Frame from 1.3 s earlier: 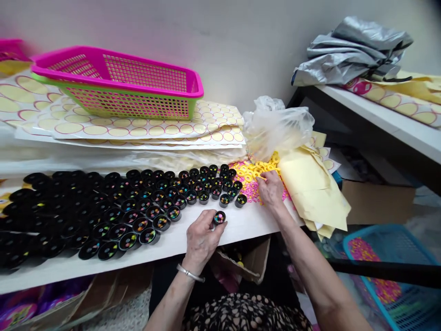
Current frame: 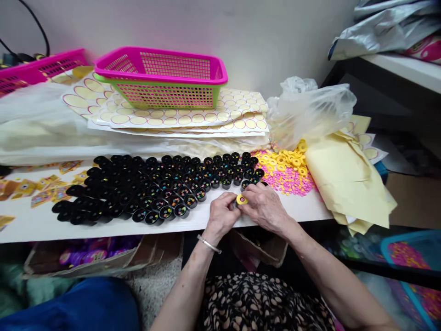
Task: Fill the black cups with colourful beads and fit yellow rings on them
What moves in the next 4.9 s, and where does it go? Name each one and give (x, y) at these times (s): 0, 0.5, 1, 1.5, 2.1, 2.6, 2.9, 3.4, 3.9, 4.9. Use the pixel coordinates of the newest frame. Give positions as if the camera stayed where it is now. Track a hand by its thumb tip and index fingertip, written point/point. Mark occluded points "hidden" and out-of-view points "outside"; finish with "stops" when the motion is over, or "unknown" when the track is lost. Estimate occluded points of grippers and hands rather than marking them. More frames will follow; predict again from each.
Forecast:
black cup with beads: (236, 203) (241, 207) (240, 205) (238, 202) (240, 204) (241, 207) (244, 220) (251, 228) (260, 238) (253, 239)
yellow ring with tab: (242, 200) (245, 200) (245, 196) (244, 195) (247, 194) (243, 200) (244, 216) (262, 243) (265, 244) (255, 250)
left hand: (238, 208)/(241, 200) (243, 194)/(245, 199) (242, 193)/(245, 199) (244, 190)/(243, 197) (251, 186)/(243, 196) (246, 214)/(247, 198) (257, 226)/(252, 212) (268, 252)/(268, 246) (265, 248)/(274, 224) (265, 256)/(258, 235)
right hand: (242, 203)/(244, 204) (246, 203)/(249, 204) (243, 195)/(244, 199) (239, 196)/(242, 199) (237, 197)/(245, 199) (239, 201)/(240, 202) (257, 218)/(247, 213) (262, 257)/(255, 236) (262, 258)/(258, 218) (253, 254)/(249, 234)

